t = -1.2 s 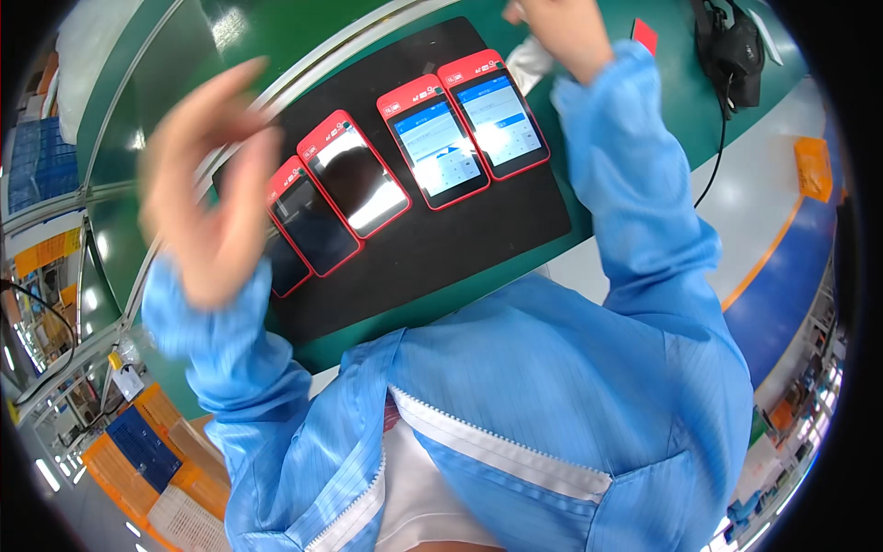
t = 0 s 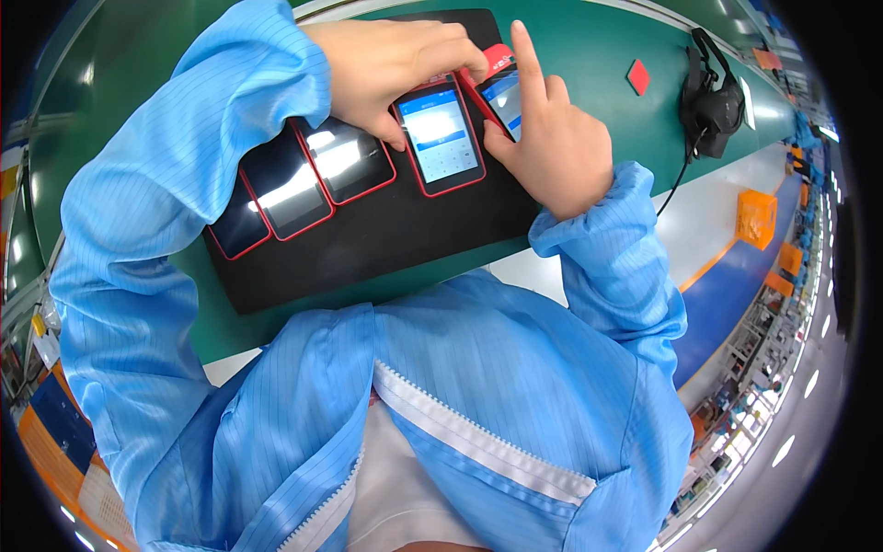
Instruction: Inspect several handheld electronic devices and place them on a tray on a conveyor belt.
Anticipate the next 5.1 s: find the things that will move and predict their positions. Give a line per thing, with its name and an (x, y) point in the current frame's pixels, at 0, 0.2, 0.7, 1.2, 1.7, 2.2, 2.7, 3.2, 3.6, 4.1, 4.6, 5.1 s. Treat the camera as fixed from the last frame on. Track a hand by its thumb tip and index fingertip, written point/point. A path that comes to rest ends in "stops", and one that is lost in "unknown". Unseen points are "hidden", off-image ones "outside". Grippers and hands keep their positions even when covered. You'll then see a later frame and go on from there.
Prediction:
red handheld terminal: (502, 94) (501, 94) (508, 115) (513, 113) (501, 117) (496, 117) (491, 125) (433, 161) (433, 161) (433, 161) (499, 115) (495, 116)
red handheld terminal: (437, 131) (439, 130) (445, 127) (450, 126) (405, 126) (411, 118) stops
red handheld terminal: (345, 148) (345, 148) (345, 148) (345, 148) (345, 148) (347, 154) (337, 99) (332, 133) (345, 144) stops
red handheld terminal: (286, 182) (286, 182) (286, 182) (286, 182) (286, 182) (286, 182) (286, 182) (286, 182) (295, 167) (267, 155) (288, 152) (273, 148)
red handheld terminal: (236, 215) (236, 215) (236, 215) (236, 215) (236, 215) (236, 215) (236, 215) (236, 215) (236, 215) (236, 215) (236, 215) (221, 173)
small white wiping cloth: hidden hidden (553, 170) (565, 204) (568, 212) (579, 200) (541, 141) hidden hidden hidden hidden hidden
left hand: (395, 130)/(476, 73) (397, 126)/(480, 73) (406, 183)/(474, 39) (451, 151)/(495, 43) (404, 182)/(394, 51) (395, 189)/(384, 57) (382, 166)/(363, 62) (341, 194)/(302, 68) (320, 202)/(317, 73) (281, 214)/(252, 127) (288, 234)/(262, 99) (259, 227)/(219, 126)
right hand: (497, 120)/(522, 26) (494, 127)/(528, 31) (504, 164)/(559, 69) (543, 119)/(543, 70) (515, 177)/(527, 80) (526, 173)/(525, 77) (492, 123)/(466, 28) (380, 178)/(293, 53) (393, 193)/(312, 66) (445, 123)/(429, 38) (518, 186)/(485, 46) (512, 172)/(464, 56)

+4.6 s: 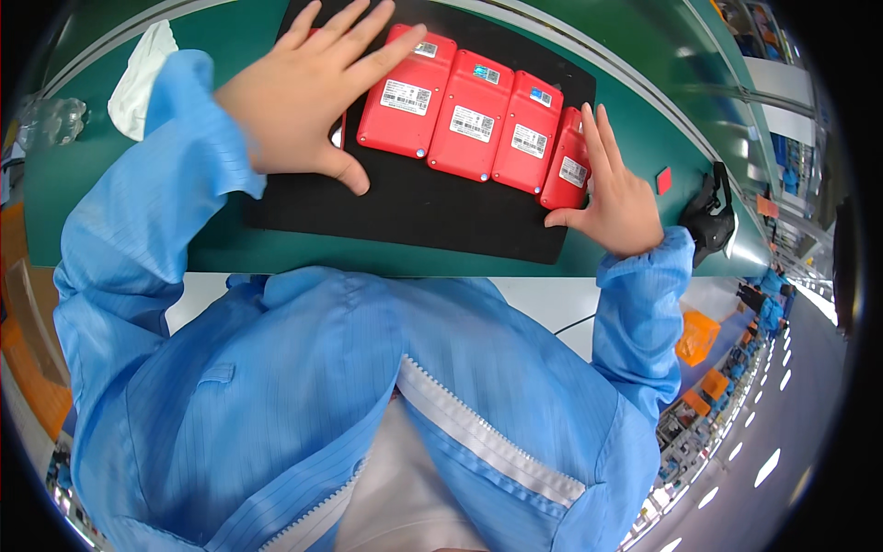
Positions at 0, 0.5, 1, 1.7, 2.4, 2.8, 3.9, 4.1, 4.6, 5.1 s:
red handheld terminal: (571, 163) (567, 161) (571, 166) (539, 150) (639, 172) (621, 158) (526, 121) (528, 116) (569, 140) (569, 140)
red handheld terminal: (528, 132) (528, 132) (528, 132) (528, 132) (542, 127) (521, 84) (518, 130) stops
red handheld terminal: (326, 97) (327, 70) (321, 63) (335, 74) (319, 72) stops
small white wiping cloth: hidden hidden hidden hidden (597, 222) (589, 221) (553, 213) (562, 226) (621, 324) (466, 337)
left hand: (337, 169)/(413, 33) (326, 145)/(372, 26) (302, 132)/(328, 24) (319, 174)/outside (493, 171)/(574, 94) (486, 6)/(532, 48) (267, 38)/outside (232, 48)/outside (227, 40)/(246, 2) (215, 25)/outside
right hand: (550, 224)/(587, 108) (548, 211)/(567, 105) (550, 209)/(566, 111) (531, 207)/(536, 90) (689, 216)/(637, 117) (685, 176)/(612, 106) (564, 136)/(569, 115) (555, 132)/(564, 114) (589, 400)/(616, 431) outside

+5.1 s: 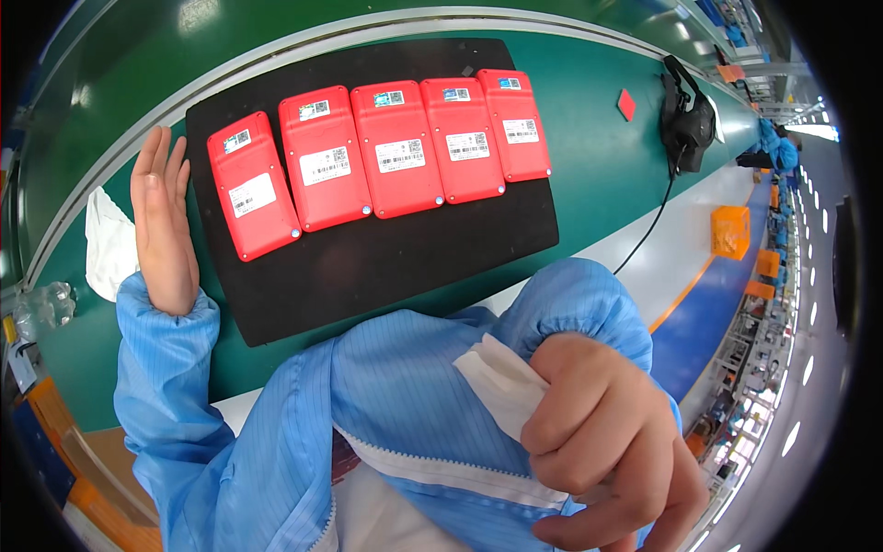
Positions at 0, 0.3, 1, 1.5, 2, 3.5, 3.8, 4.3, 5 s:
small white wiping cloth: (502, 382) (496, 372) (570, 135) (573, 106) (557, 88) (561, 65) (564, 81) (568, 103) (580, 131)
left hand: (145, 173)/(157, 129) (135, 174)/(159, 137) (176, 176)/(185, 132) (184, 169)/(174, 127) (184, 180)/(176, 142) (191, 180)/(185, 145) (198, 201)/(185, 143) (210, 192)/(203, 143) (208, 189)/(202, 143)
right hand: outside outside (660, 60)/(617, 33) (543, 47)/(522, 46) (529, 29)/(503, 21) (567, 26)/(534, 5) (558, 20)/(537, 6) (537, 43)/(527, 42) (550, 71)/(554, 97)

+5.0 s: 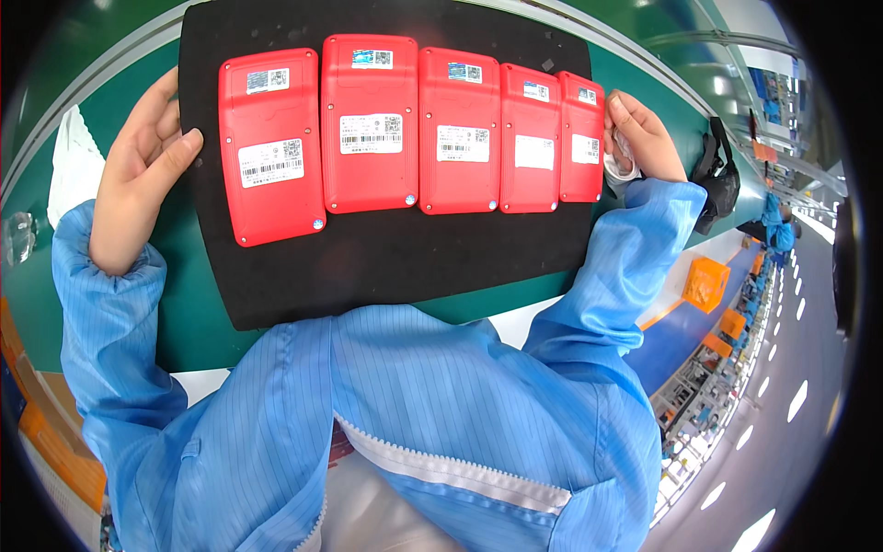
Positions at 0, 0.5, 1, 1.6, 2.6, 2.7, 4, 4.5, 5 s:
black foam tray: (403, 152) (405, 152) (399, 150) (395, 151) (393, 156) (393, 156) (399, 129) outside outside
small white wiping cloth: (620, 166) (621, 167) (605, 237) (606, 238) hidden hidden (600, 120) (566, 105) (489, 27)
left hand: (190, 130)/(196, 69) (187, 129)/(194, 69) (187, 123)/(189, 64) (184, 111)/(183, 55) (206, 172)/(217, 54) (205, 174)/(216, 57) (206, 66)/(224, 38) unknown
right hand: (612, 95)/(605, 122) (617, 100)/(608, 126) (620, 185)/(597, 156) (616, 190)/(595, 154) (602, 44)/(585, 36) (601, 43)/(585, 36) (641, 39)/(629, 21) (559, 28)/(576, 6) outside

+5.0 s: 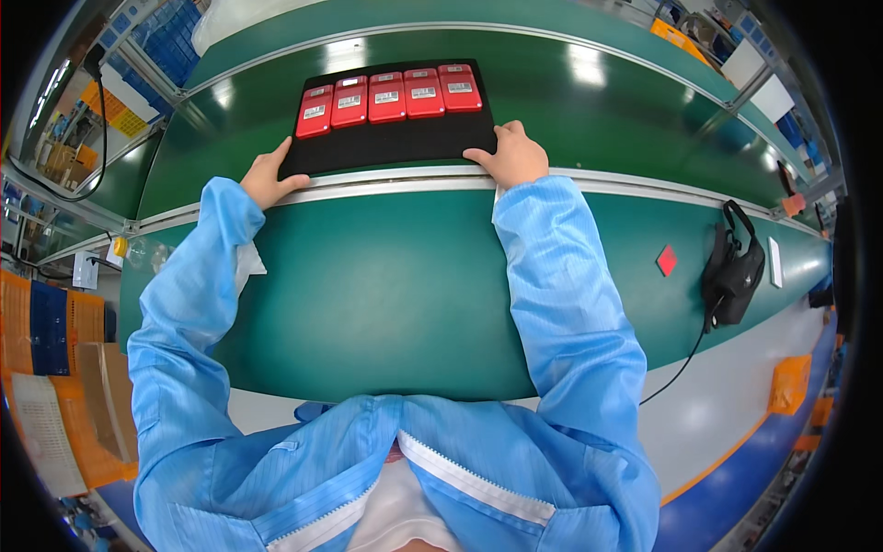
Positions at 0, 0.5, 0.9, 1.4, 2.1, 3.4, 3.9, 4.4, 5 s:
small white wiping cloth: (498, 196) (480, 188) (463, 181) (438, 171) (513, 230) hidden hidden hidden hidden
left hand: (302, 180)/(285, 138) (316, 158)/(299, 115) (341, 149)/(306, 119) (462, 169)/(487, 167) (533, 251)/(538, 232) (552, 275)/(572, 259) (547, 279)/(567, 267) (541, 252)/(569, 247) (558, 268)/(574, 264)
right hand: (466, 152)/(501, 133) (478, 152)/(497, 128) (492, 139)/(504, 126) (443, 168)/(424, 147) (386, 284)/(383, 257) (381, 343)/(332, 285) (361, 317)/(334, 280) (353, 332)/(347, 286) (374, 306)/(358, 268)

